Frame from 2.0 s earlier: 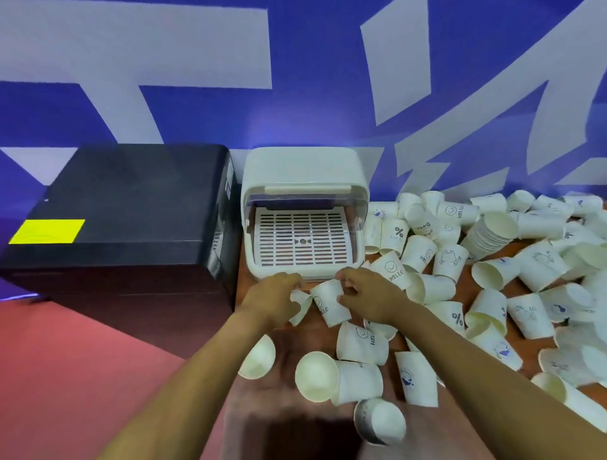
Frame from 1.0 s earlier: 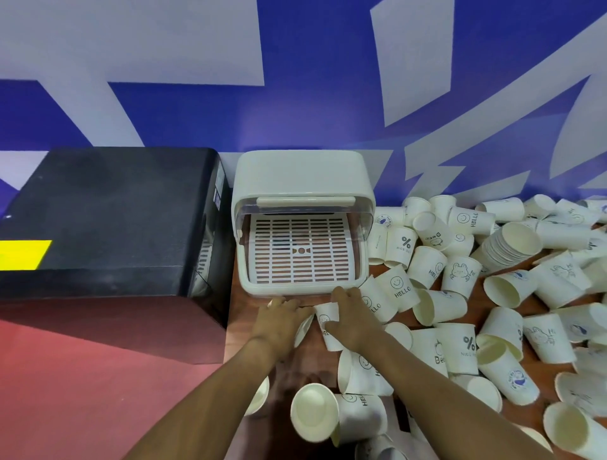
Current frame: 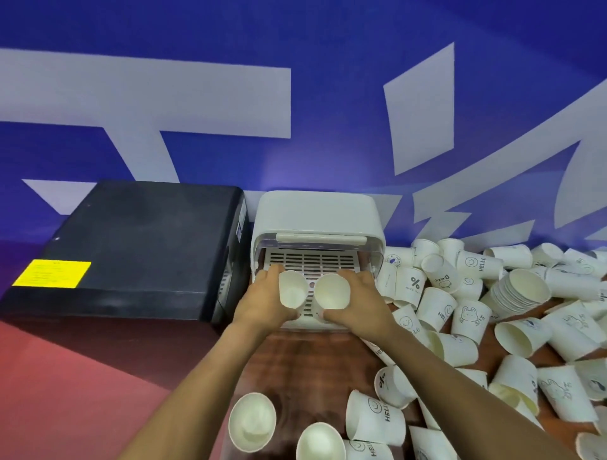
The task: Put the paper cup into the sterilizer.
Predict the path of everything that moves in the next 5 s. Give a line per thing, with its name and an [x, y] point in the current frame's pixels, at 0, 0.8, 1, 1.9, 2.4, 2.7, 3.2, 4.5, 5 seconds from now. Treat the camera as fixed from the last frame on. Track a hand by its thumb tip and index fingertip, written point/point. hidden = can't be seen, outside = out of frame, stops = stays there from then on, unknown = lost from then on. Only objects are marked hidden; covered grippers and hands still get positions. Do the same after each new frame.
white paper cup: [292, 289] [283, 294] [283, 295] [276, 300] [276, 300] [276, 300] [276, 300] hidden hidden
white HELLO paper cup: [331, 293] [312, 294] [313, 296] [312, 301] [312, 301] [312, 301] [312, 301] [312, 301] hidden
white paper cup: [252, 422] [252, 422] [252, 422] [252, 422] [264, 412] [262, 406] [274, 363] [285, 284] [285, 295]
white paper cup: [321, 444] [321, 444] [321, 444] [321, 444] [315, 438] [314, 437] [322, 388] [318, 286] [312, 295]
left hand: [300, 313]/[285, 270] [291, 310]/[270, 280] [292, 311]/[269, 272] [273, 392]/[269, 356] [276, 453]/[259, 382] [269, 437]/[248, 387] [276, 394]/[265, 338] [289, 299]/[276, 259] [290, 312]/[274, 274]
right hand: [318, 315]/[335, 270] [302, 313]/[318, 274] [302, 316]/[318, 273] [316, 419]/[316, 396] outside/[316, 408] outside/[312, 408] [310, 420]/[318, 375] [307, 295]/[319, 260] [302, 301]/[313, 267]

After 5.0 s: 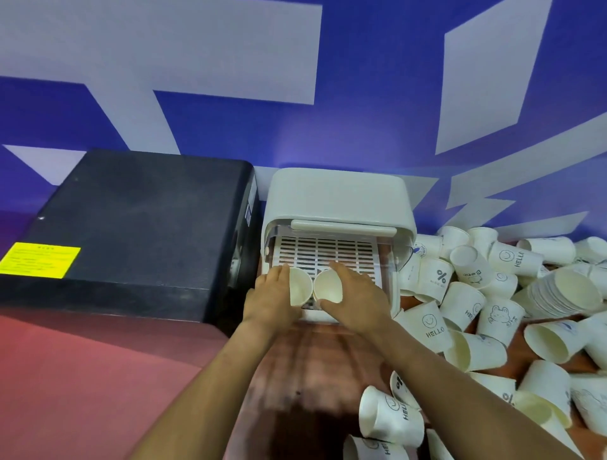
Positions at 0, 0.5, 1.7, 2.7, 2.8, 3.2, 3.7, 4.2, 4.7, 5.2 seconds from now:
white HELLO paper cup: [391, 417] [391, 417] [392, 417] [368, 380] [355, 374] [309, 330] [288, 278] [298, 273] [299, 278] [295, 286]
paper cup with percent sign: [403, 389] [403, 389] [418, 392] [444, 359] [435, 352] [370, 335] [356, 300] [343, 277] [334, 280] [326, 287]
left hand: [304, 307]/[286, 262] [311, 314]/[304, 279] [376, 433]/[385, 377] [376, 422]/[353, 350] [369, 408]/[347, 336] [320, 347]/[310, 283] [306, 291]/[296, 236] [312, 283]/[306, 239] [310, 288]/[305, 247] [303, 293]/[298, 256]
right hand: [317, 296]/[331, 257] [347, 308]/[347, 289] [428, 408]/[410, 359] [451, 399]/[448, 324] [432, 393]/[432, 320] [366, 368]/[371, 291] [334, 317]/[363, 268] [331, 294]/[350, 269] [320, 294]/[341, 248] [315, 304]/[336, 263]

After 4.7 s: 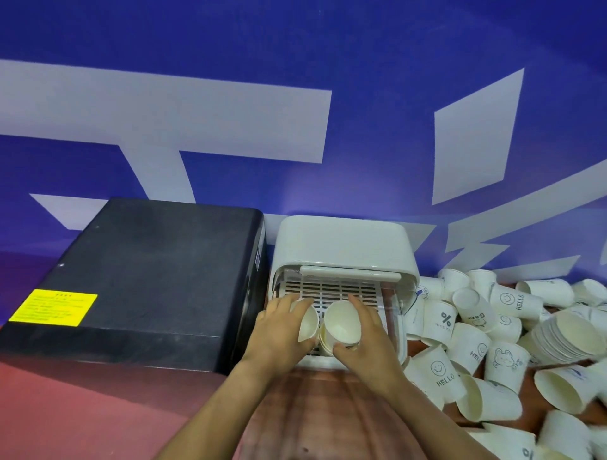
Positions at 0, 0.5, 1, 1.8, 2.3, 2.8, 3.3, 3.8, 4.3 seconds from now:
white HELLO paper cup: [307, 323] [302, 331] [303, 333] [293, 331] stops
paper cup with percent sign: [341, 325] [333, 333] stops
white HELLO paper cup: [420, 402] [420, 402] [420, 402] [420, 402] [425, 391] [428, 396] [433, 404] [442, 393] [420, 381]
white paper cup: [509, 412] [509, 412] [509, 412] [509, 412] [495, 404] [492, 403] [505, 395] [540, 388] [538, 385]
left hand: [319, 334]/[313, 292] [311, 338]/[305, 300] [316, 349]/[308, 300] [401, 425]/[403, 392] [439, 404]/[408, 364] [438, 380]/[403, 362] [447, 389]/[415, 366] [468, 415]/[425, 361] [442, 412]/[410, 345]
right hand: [329, 340]/[348, 293] [323, 350]/[342, 307] [338, 356]/[350, 315] [472, 434]/[467, 406] [508, 410]/[489, 371] [488, 412]/[470, 363] [501, 408]/[482, 355] [539, 402]/[532, 347] [526, 397]/[529, 347]

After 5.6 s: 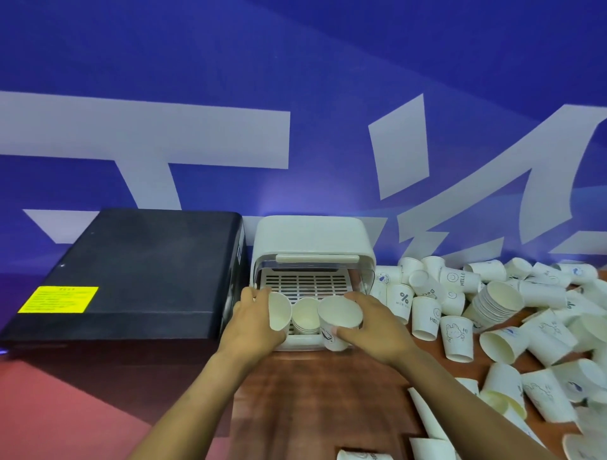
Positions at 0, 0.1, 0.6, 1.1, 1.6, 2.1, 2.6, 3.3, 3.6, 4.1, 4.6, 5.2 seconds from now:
white paper cup: [339, 321] [338, 318] [321, 305] [310, 308] [309, 313] [309, 313] [309, 313] [309, 313] [309, 313] [309, 313] [309, 313] hidden
white HELLO paper cup: [364, 455] [364, 455] [364, 455] [364, 455] [364, 455] [364, 455] outside outside [363, 449] [313, 377] [280, 318] [275, 300]
white HELLO paper cup: outside outside outside outside outside outside outside outside outside [380, 383] [352, 354] [320, 304]
left hand: [284, 329]/[272, 287] [280, 327]/[270, 286] [294, 323]/[271, 282] [290, 318]/[268, 284] [292, 327]/[273, 283] [315, 394]/[307, 347] outside/[345, 425] outside/[354, 452] outside/[353, 436] [333, 408]/[306, 349] [293, 333]/[279, 282] [289, 307]/[271, 270]
right hand: [330, 328]/[339, 297] [328, 326]/[337, 295] [315, 323]/[327, 284] [302, 322]/[315, 285] [312, 328]/[319, 290] [378, 385]/[377, 364] outside outside outside/[438, 449] [379, 417]/[386, 351] [344, 363]/[368, 306] [310, 323]/[331, 285]

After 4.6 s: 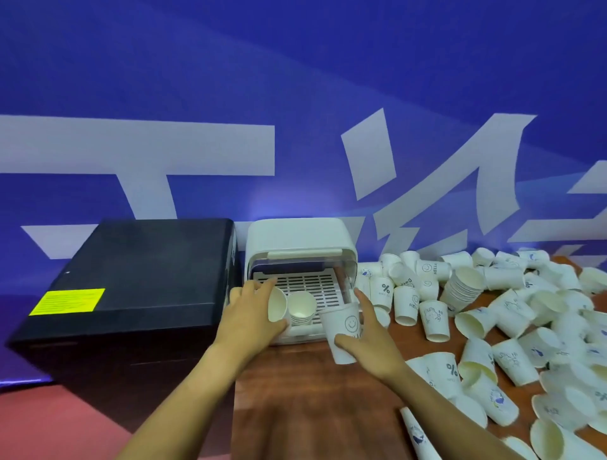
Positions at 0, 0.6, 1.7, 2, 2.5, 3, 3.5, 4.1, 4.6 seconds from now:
white HELLO paper cup: [276, 305] [270, 289] [269, 303] stops
white HELLO paper cup: [341, 331] [310, 292] [300, 304] stops
white HELLO paper cup: [380, 317] [380, 317] [380, 317] [380, 317] [380, 317] [386, 325] [380, 329] [391, 315] [370, 313]
paper cup with percent sign: [443, 372] [443, 372] [443, 372] [443, 372] [443, 372] [445, 379] [440, 378] [454, 341] [427, 322]
left hand: [288, 313]/[273, 271] [283, 295]/[264, 264] [305, 314]/[293, 275] [342, 336]/[341, 304] [381, 332]/[374, 304] [395, 323]/[385, 295] [383, 323]/[375, 304] [409, 327]/[381, 305] [392, 333]/[363, 294]
right hand: [334, 336]/[352, 286] [302, 309]/[319, 274] [321, 317]/[327, 295] [359, 339]/[360, 331] [424, 335]/[427, 332] [438, 354]/[440, 340] [431, 352]/[436, 345] [447, 323]/[449, 309] [421, 310]/[430, 286]

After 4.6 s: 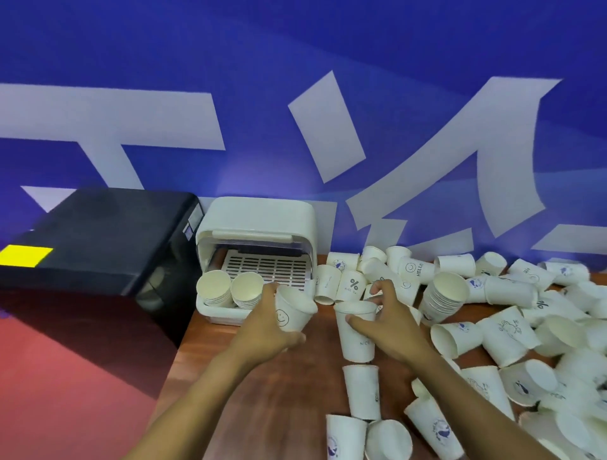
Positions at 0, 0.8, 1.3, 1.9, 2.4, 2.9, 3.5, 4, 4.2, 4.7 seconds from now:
white HELLO paper cup: [294, 309] [203, 271] [208, 269] [217, 280] [212, 282] stops
paper cup with percent sign: [356, 330] [247, 284] [246, 273] [246, 282] stops
paper cup with cartoon drawing: [402, 326] [402, 326] [402, 326] [402, 326] [402, 326] [402, 326] [402, 326] [400, 330] [403, 335] [405, 339]
left hand: [306, 335]/[285, 287] [206, 292]/[202, 256] [217, 276]/[199, 250] [222, 293]/[205, 260] [226, 293]/[228, 267] [290, 317]/[296, 297] [378, 310]/[368, 294] [391, 300]/[373, 286] [394, 308]/[372, 284] [389, 313]/[366, 285]
right hand: [348, 315]/[369, 290] [236, 301]/[249, 267] [231, 290]/[253, 255] [235, 294]/[258, 263] [252, 301]/[261, 280] [325, 325]/[333, 310] [401, 318]/[414, 306] [396, 316]/[415, 319] [396, 318]/[414, 319] [398, 324]/[413, 317]

